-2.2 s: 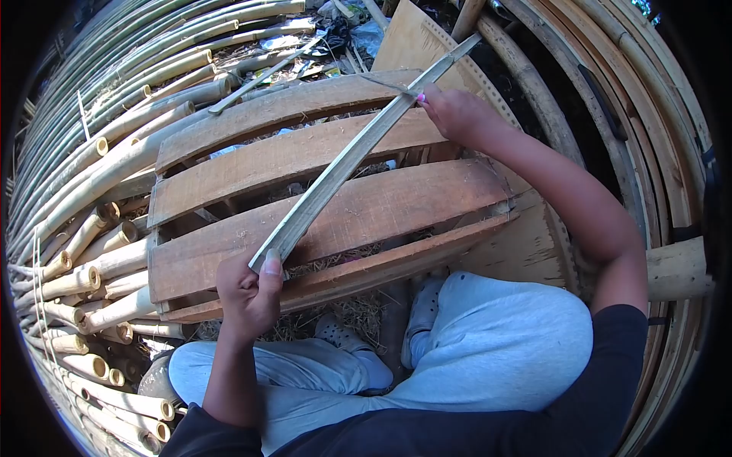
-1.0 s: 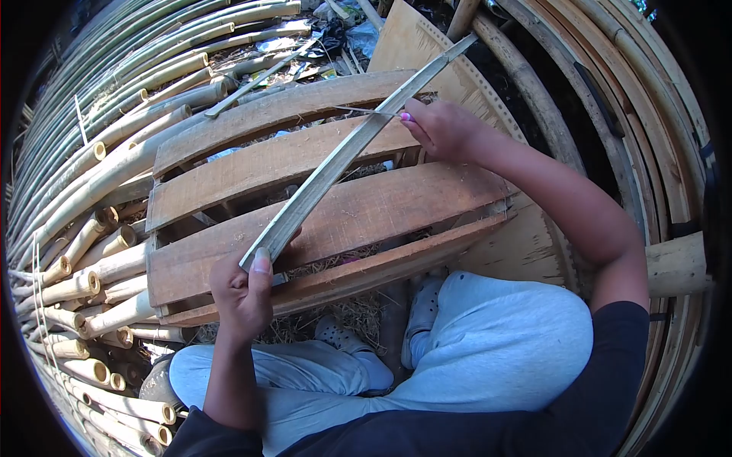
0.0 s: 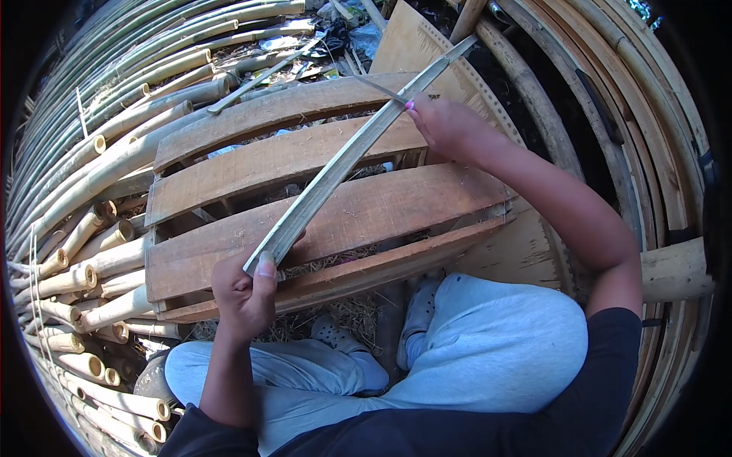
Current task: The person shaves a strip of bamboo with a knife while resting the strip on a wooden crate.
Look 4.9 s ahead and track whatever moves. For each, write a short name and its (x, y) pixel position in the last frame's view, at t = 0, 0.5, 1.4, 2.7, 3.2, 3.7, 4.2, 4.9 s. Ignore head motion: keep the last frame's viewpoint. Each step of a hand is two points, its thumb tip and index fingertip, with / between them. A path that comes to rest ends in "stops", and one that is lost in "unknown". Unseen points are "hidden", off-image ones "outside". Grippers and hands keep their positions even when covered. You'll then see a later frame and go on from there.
long split bamboo strip: (350, 153) (355, 154) (351, 152) (351, 152) (354, 145) (355, 146) (355, 143) (382, 123)
small knife with pink handle: (397, 97) (406, 90) (407, 103) (434, 70) (449, 71) (427, 71) (421, 2) (435, 15)
left hand: (271, 259)/(281, 241) (274, 259)/(284, 247) (271, 259)/(283, 249) (269, 261)/(280, 245) (273, 259)/(287, 234) (281, 260)/(297, 235) (280, 251)/(301, 232) (284, 250)/(302, 231)
right hand: (412, 112)/(425, 113) (425, 98)/(437, 99) (430, 99)/(439, 97) (434, 95)/(444, 93) (458, 85)/(467, 92) (438, 88)/(452, 90) (424, 12)/(443, 24) (435, 30)/(453, 47)

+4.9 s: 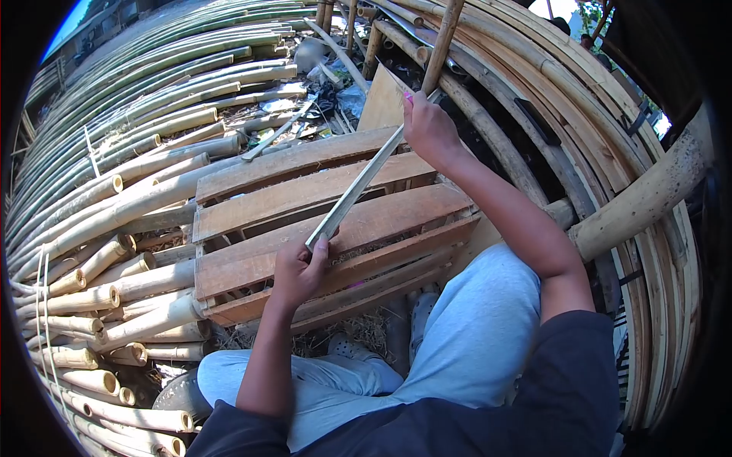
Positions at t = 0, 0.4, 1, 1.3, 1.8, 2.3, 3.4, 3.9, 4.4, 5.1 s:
long split bamboo strip: (380, 158) (390, 159) (392, 167) (390, 169) (389, 172) (388, 175) (388, 175) (384, 184) (390, 175) (391, 174)
small knife with pink handle: (404, 89) (370, 166) (352, 216) (350, 222) (351, 226) (352, 219) (354, 221) (381, 174) (362, 206) (370, 202)
left hand: (324, 240)/(333, 231) (336, 248)/(339, 244) (349, 260)/(351, 239) (347, 263)/(349, 238) (347, 262)/(350, 234) (349, 263)/(352, 236) (351, 261)/(355, 233) stops
right hand: (405, 99)/(416, 108) (390, 177)/(400, 178) (373, 221)/(383, 215) (371, 224)/(382, 216) (371, 230)/(384, 226) (371, 228)/(386, 222) (376, 216)/(387, 212) (390, 185)/(403, 185) (379, 191)/(395, 197) (387, 182)/(403, 191)

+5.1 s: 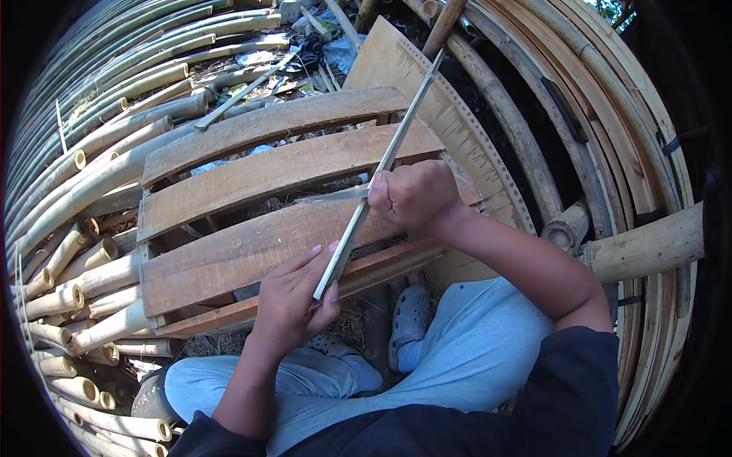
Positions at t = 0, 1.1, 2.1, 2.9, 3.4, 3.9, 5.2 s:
long split bamboo strip: (387, 161) (378, 164) (376, 170) (375, 168) stops
small knife with pink handle: (352, 195) (338, 213) (371, 153) (357, 176) (415, 116) (332, 214) (344, 185)
left hand: (329, 287)/(335, 248) (327, 287)/(330, 249) (325, 288)/(330, 252) (322, 285)/(325, 250) stops
right hand: (380, 170)/(399, 181) (358, 202)/(378, 211) (399, 134)/(412, 154) (379, 160)/(396, 171) (430, 107)/(440, 131) (360, 184)/(378, 198) (364, 173)/(388, 188)

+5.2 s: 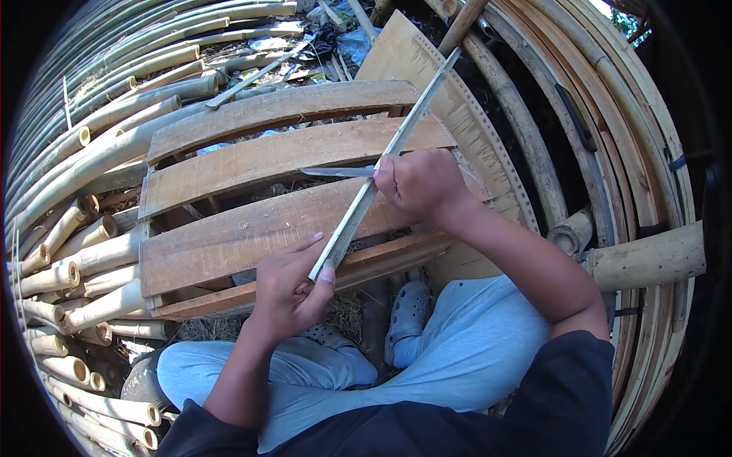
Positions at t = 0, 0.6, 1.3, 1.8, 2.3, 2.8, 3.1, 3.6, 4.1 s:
small knife with pink handle: (358, 173) (420, 114) (385, 134) (344, 215) (408, 125) (371, 153) (403, 127) (339, 213) (372, 156)
right hand: (380, 162)/(401, 179) (432, 113)/(444, 135) (404, 134)/(418, 162) (369, 193)/(388, 212) (423, 121)/(433, 146) (393, 144)/(407, 169) (421, 124)/(430, 147) (362, 204)/(387, 223) (392, 151)/(406, 175)

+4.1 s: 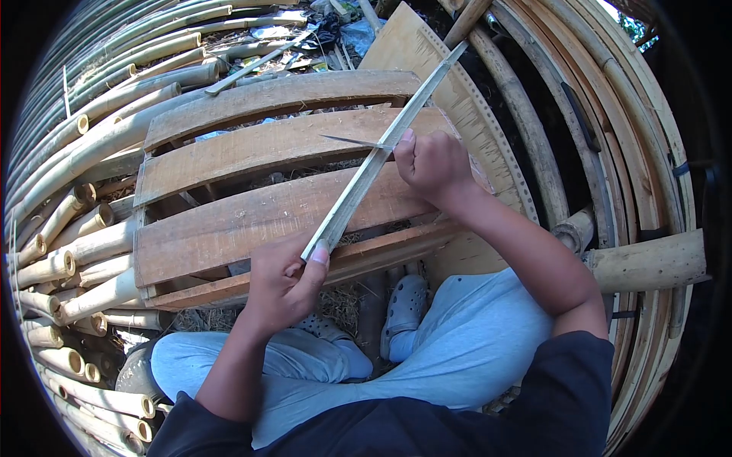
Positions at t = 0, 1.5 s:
right hand: (396, 141)/(409, 166) (407, 128)/(421, 158)

